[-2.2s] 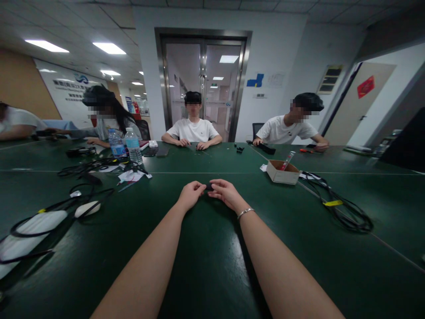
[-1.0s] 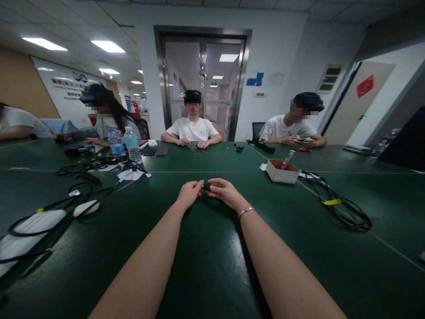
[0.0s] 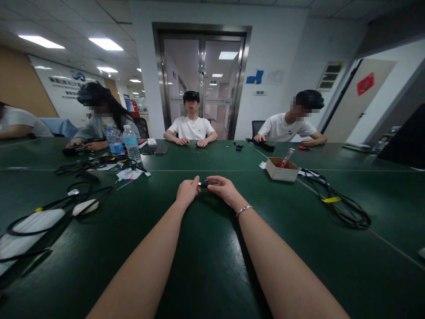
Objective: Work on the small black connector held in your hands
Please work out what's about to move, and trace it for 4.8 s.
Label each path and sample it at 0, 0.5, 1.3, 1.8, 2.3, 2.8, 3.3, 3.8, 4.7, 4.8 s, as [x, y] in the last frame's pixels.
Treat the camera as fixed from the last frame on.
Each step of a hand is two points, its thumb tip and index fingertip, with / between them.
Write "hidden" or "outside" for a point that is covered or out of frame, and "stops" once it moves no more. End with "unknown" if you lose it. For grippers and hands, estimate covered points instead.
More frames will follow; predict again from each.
left hand: [198, 176]/[199, 191] [196, 175]/[197, 189] [201, 181]/[203, 182] stops
right hand: [208, 188]/[207, 179] [205, 186]/[206, 176] [208, 180]/[208, 181] stops

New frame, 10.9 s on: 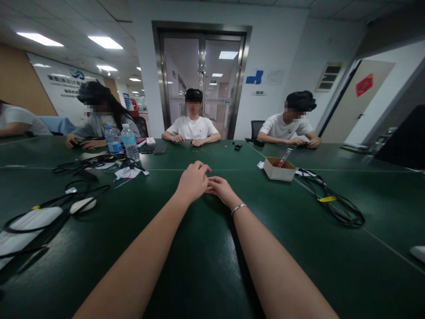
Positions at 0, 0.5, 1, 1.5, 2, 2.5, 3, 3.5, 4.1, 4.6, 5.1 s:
left hand: [208, 175]/[211, 174] [198, 181]/[200, 178] [199, 181]/[202, 181] [202, 182]/[204, 180] [201, 182]/[206, 179] [200, 182]/[203, 180] [195, 179]/[197, 181] stops

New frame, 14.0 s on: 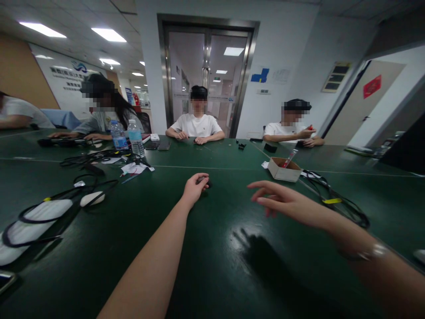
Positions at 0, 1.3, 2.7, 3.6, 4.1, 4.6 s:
small black connector: [201, 181] [208, 180] stops
right hand: [262, 201]/[252, 190] [208, 183]/[210, 179] [209, 188]/[210, 179] [207, 181]/[211, 182] [211, 175]/[214, 186] [210, 175]/[213, 185]

